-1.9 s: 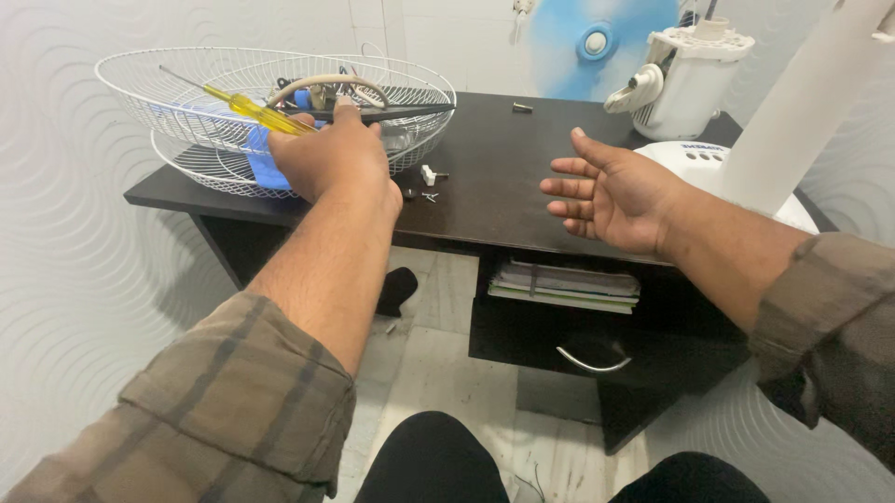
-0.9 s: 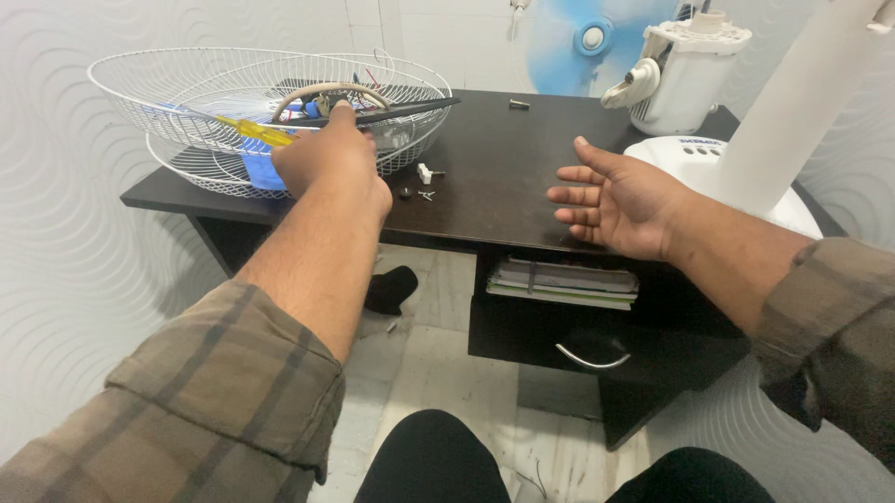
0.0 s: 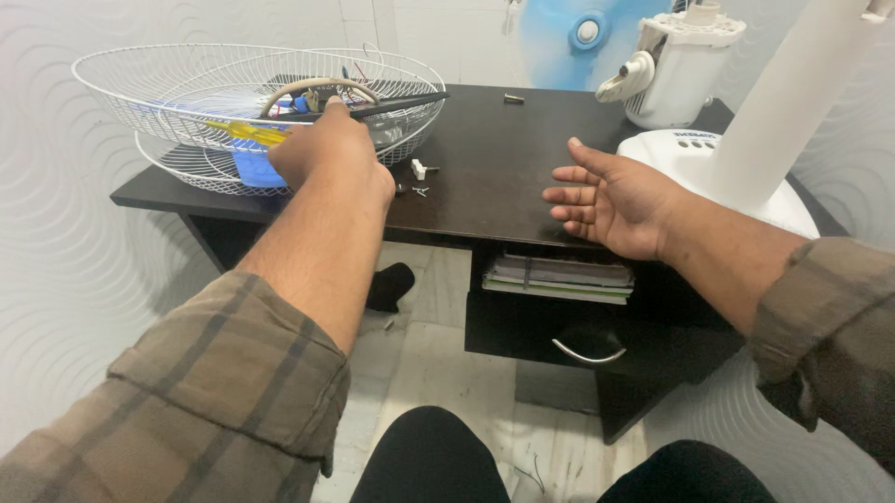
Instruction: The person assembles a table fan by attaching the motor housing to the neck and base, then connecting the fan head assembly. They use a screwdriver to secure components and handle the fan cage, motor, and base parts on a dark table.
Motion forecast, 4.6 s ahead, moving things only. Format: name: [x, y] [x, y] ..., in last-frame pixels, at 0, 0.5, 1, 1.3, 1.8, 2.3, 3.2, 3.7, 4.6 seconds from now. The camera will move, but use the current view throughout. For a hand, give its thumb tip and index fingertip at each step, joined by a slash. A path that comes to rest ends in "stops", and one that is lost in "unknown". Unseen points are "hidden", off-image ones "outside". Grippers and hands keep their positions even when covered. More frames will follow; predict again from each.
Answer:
yellow-handled screwdriver: [238, 130] [244, 133] [390, 163] [515, 191] [539, 210] [619, 185] [821, 117] [819, 58] [625, 159]
white fan base with neck: [745, 165] [745, 165] [745, 165] [745, 165] [745, 165] [745, 165] [751, 145] [750, 126] [696, 131]
left hand: [337, 104]/[309, 126] [341, 108]/[317, 128] [419, 180]/[425, 210] [505, 212]/[483, 215] [526, 229]/[510, 222] [543, 270]/[518, 186] [536, 284]/[521, 201] [540, 283]/[520, 202] [536, 205]/[497, 180]
right hand: [573, 142]/[558, 176] [573, 145]/[557, 178] [561, 165]/[560, 181] [556, 238]/[569, 205] [570, 235]/[591, 177] [637, 201]/[651, 210] [702, 169]/[796, 164] [716, 161]/[816, 106] [699, 171]/[693, 152]

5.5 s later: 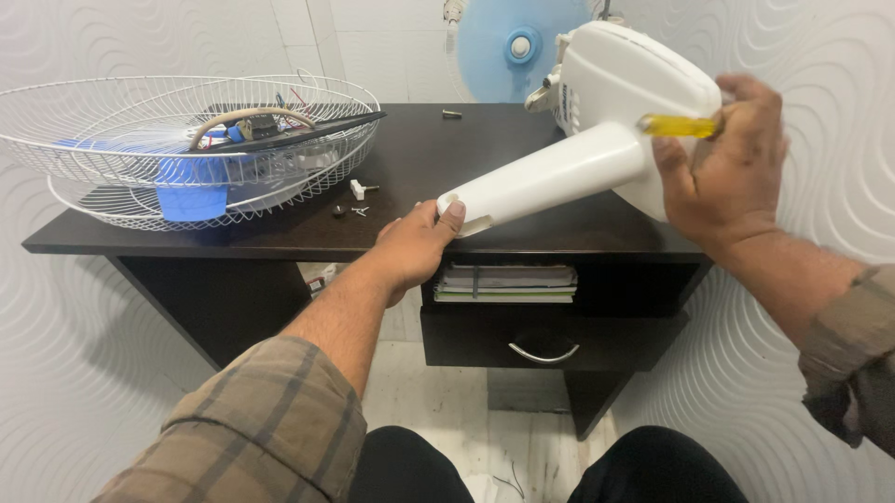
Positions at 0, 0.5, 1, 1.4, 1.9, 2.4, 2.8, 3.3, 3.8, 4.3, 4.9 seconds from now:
yellow-handled screwdriver: [696, 127] [705, 139] [721, 141] [740, 147] [736, 152] [733, 153] [721, 149] [747, 144] [792, 129] [811, 94] [568, 214]
white fan base with neck: [608, 147] [588, 140] [587, 138] [600, 147] [605, 158] [607, 161] [604, 168] [613, 155] [633, 159] [630, 162] [660, 141]
left hand: [460, 203]/[453, 224] [478, 221]/[455, 213] [455, 200]/[444, 199] [471, 215]/[452, 196] [466, 220]/[439, 188] [464, 219]/[435, 195] [460, 219]/[435, 194] [471, 220]/[450, 186] [482, 221]/[444, 181] [472, 208]/[454, 186] [481, 206]/[462, 186]
right hand: [655, 136]/[720, 114] [650, 167]/[677, 173] [655, 170]/[695, 176] [713, 149]/[675, 161] [671, 187]/[688, 181] [666, 199]/[668, 175] [656, 207]/[657, 168] [676, 184]/[667, 158] [782, 136]/[696, 131] [738, 111]/[761, 116] [549, 201]/[586, 170]

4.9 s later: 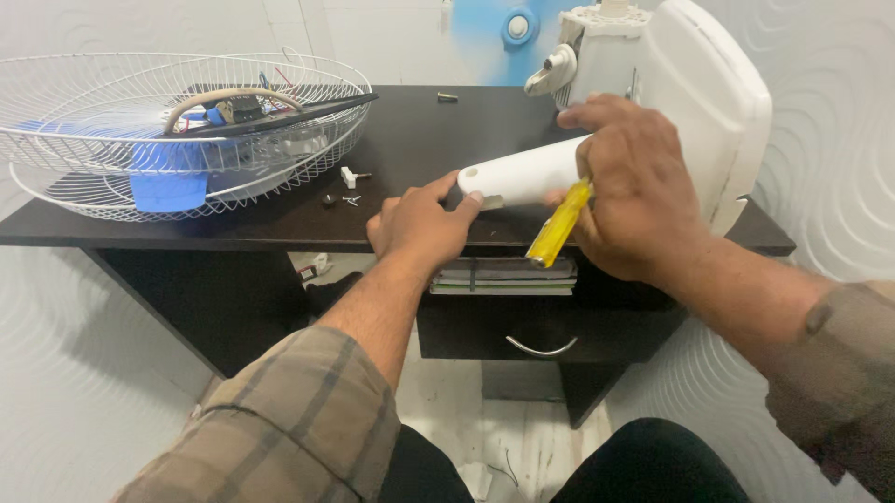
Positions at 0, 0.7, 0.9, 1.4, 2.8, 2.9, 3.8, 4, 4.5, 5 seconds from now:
yellow-handled screwdriver: [569, 210] [532, 209] [525, 225] [532, 237] [574, 203] [579, 202] [537, 214] [538, 205] [642, 116] [794, 103]
white fan base with neck: [668, 133] [673, 150] [671, 159] [693, 153] [708, 138] [709, 140] [654, 143] [643, 141] [588, 153] [623, 144]
metal bolt: [447, 96] [447, 96] [447, 96] [447, 96] [478, 189] [483, 192] hidden hidden [446, 184] [449, 179]
left hand: [476, 200]/[455, 178] [449, 173]/[428, 163] [416, 171]/[395, 154] [405, 132]/[364, 96] [468, 201]/[480, 180] [479, 202]/[486, 187] [511, 219]/[493, 185] [505, 210]/[488, 181] [488, 206]/[467, 176] [488, 198]/[464, 163]
right hand: [549, 195]/[589, 164] [551, 213]/[556, 159] [541, 224]/[549, 171] [551, 212]/[564, 190] [584, 197]/[599, 163] [587, 199]/[604, 163] [547, 213]/[558, 173] [545, 212]/[559, 169] [623, 124]/[676, 87] [770, 87]/[728, 100]

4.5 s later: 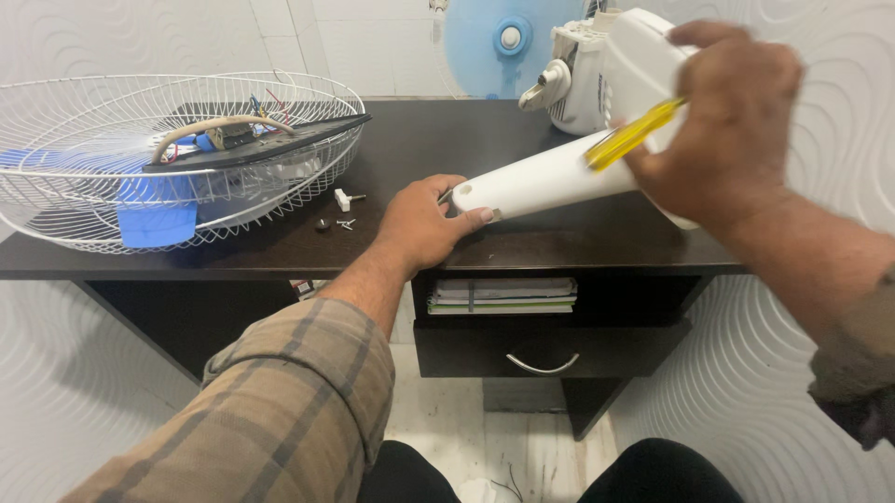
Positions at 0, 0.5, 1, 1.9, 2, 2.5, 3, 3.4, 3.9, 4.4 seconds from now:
yellow-handled screwdriver: [652, 122] [814, 103] [796, 132] [749, 135] [750, 132] [754, 126] [729, 140] [725, 145] [727, 142] [729, 139]
white fan base with neck: [594, 161] [631, 150] [627, 147] [620, 149] [622, 147] [625, 149] [565, 139] [490, 125] [459, 103] [462, 89]
left hand: [491, 217]/[468, 186] [491, 209]/[465, 172] [483, 209]/[460, 174] [495, 221]/[461, 192] [497, 217]/[462, 191] [510, 237]/[470, 215] [482, 237]/[431, 239] [464, 228]/[406, 241] [455, 197]/[392, 212] [456, 174]/[390, 185]
right hand: [631, 130]/[689, 90] [788, 88]/[741, 101] [775, 126]/[700, 127] [680, 177]/[668, 151] [677, 177]/[666, 152] [689, 161]/[677, 144] [665, 169]/[691, 166] [666, 163]/[691, 173] [672, 159]/[694, 172] [681, 147]/[687, 170]

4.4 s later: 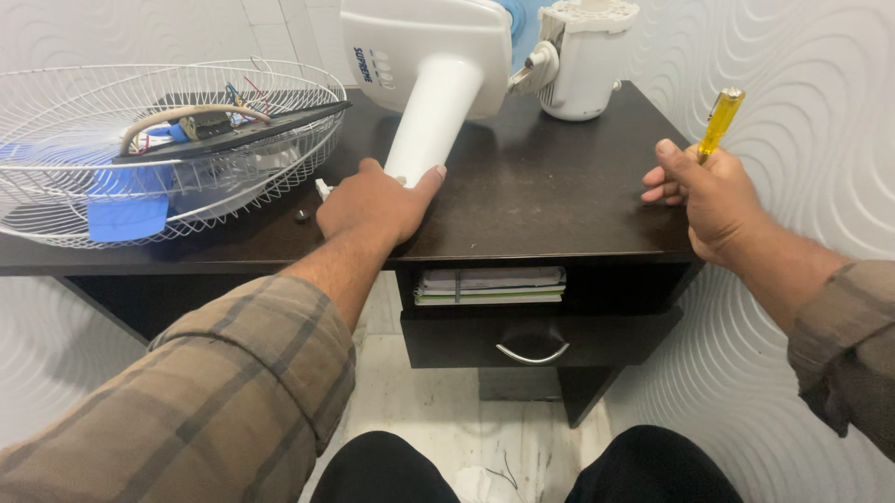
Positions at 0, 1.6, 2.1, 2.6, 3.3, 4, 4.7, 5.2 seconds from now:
yellow-handled screwdriver: [713, 134] hidden hidden hidden [638, 37] [630, 74] [632, 185] [553, 164]
white fan base with neck: [445, 87] [449, 70] [447, 73] [443, 72] [438, 93] [436, 108] [447, 97] [454, 100]
white fan motor housing: [582, 60] hidden hidden hidden [608, 112] [599, 134] [631, 127] [631, 127]
left hand: [440, 173]/[374, 185] [446, 142]/[389, 155] [442, 148]/[388, 160] [439, 155]/[386, 166] [438, 193]/[382, 201] [448, 208]/[391, 217] [459, 209]/[399, 206] [383, 191]/[385, 198]

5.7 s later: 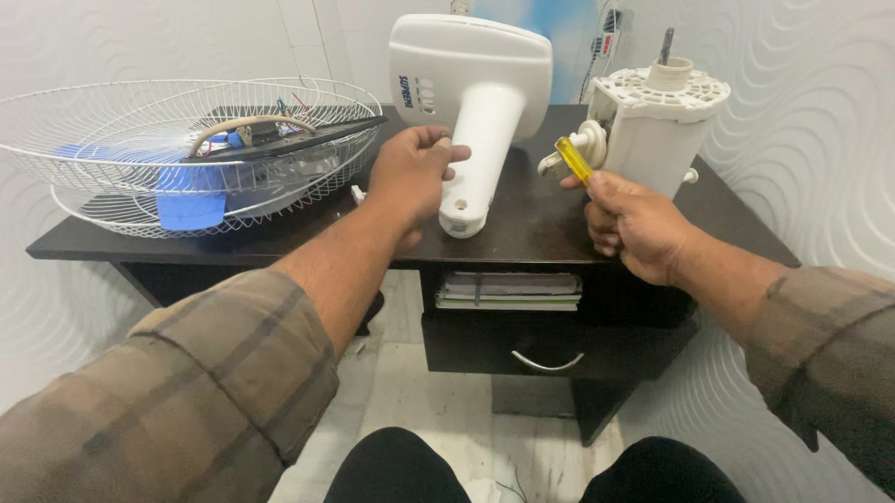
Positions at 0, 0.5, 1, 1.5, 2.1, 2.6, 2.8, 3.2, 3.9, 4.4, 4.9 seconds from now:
yellow-handled screwdriver: [582, 169] [593, 169] [611, 181] [610, 186] [614, 184] [667, 193] [728, 154] [829, 13] [767, 13] [693, 38] [688, 37]
white fan base with neck: [487, 112] [487, 112] [487, 112] [486, 112] [479, 104] [458, 96] [459, 98] [474, 99] [477, 103] [487, 96] [488, 98]
metal bolt: hidden [524, 178] [561, 220] [560, 220] [571, 212] [623, 211] [674, 166] [767, 50] hidden hidden hidden
left hand: [448, 145]/[452, 138] [519, 170]/[509, 163] [559, 223]/[551, 213] [489, 213]/[432, 167] [474, 175]/[446, 169] [443, 179]/[403, 117] [443, 188]/[414, 120] [445, 206]/[439, 131] [467, 221]/[446, 152] [466, 195]/[458, 180] [485, 181]/[478, 198]
right hand: [599, 176]/[571, 191] [600, 176]/[591, 200] [574, 214]/[603, 205] [574, 224]/[606, 209] [581, 223]/[608, 211] [628, 220]/[654, 214] [679, 177]/[706, 176] [793, 49]/[790, 49] [694, 49]/[747, 52] [650, 92]/[671, 70] [644, 93]/[660, 68]

